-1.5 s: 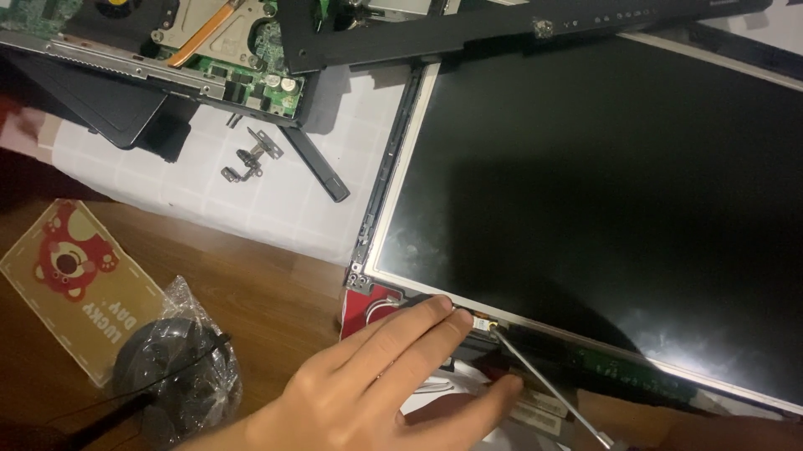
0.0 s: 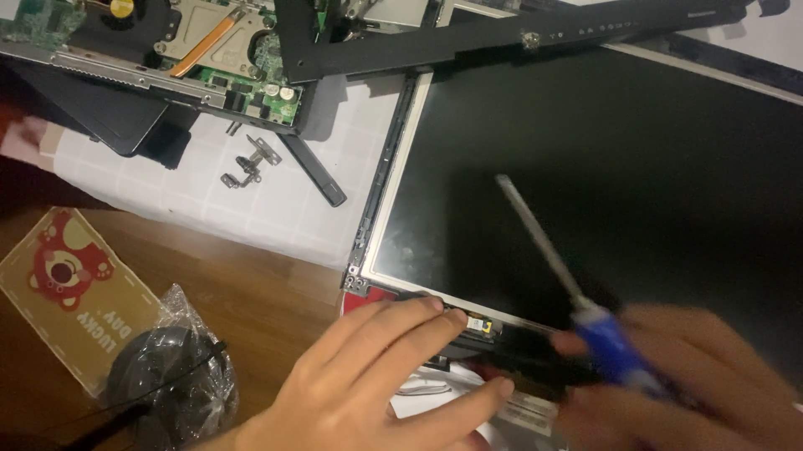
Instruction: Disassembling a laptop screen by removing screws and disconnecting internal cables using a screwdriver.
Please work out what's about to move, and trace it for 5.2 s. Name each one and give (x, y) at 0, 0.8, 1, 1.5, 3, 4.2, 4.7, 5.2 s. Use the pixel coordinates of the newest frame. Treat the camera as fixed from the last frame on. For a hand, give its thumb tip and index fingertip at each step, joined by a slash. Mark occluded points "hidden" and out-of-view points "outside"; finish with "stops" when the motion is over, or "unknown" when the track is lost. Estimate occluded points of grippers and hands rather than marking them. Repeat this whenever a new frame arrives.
blue-handled screwdriver: hidden (539, 317) (535, 319) (534, 320) (540, 324) (565, 340) (609, 295) (665, 330)
left hand: (507, 444)/(503, 384) (460, 318)/(487, 321) (504, 371)/(485, 333) (480, 340)/(484, 317) (527, 443)/(500, 334) (553, 342)/(596, 271) (453, 345)/(472, 329) (523, 402)/(471, 341)

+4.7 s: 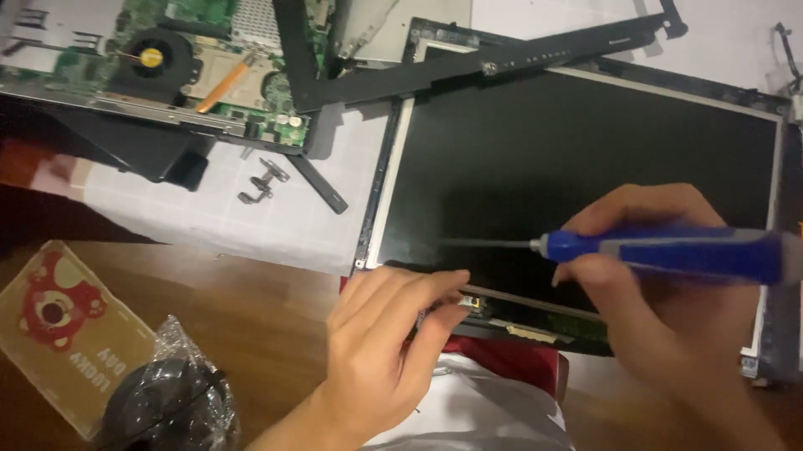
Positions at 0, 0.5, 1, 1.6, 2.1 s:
blue-handled screwdriver: (565, 247) (609, 269) (614, 305) (595, 301) (593, 304)
left hand: (450, 297)/(463, 284) (509, 341)/(464, 297) (503, 349)/(467, 306) stops
right hand: (578, 248)/(588, 226) (657, 237)/(626, 247) (694, 332)/(635, 293) (668, 312)/(629, 292) (650, 316)/(617, 292)

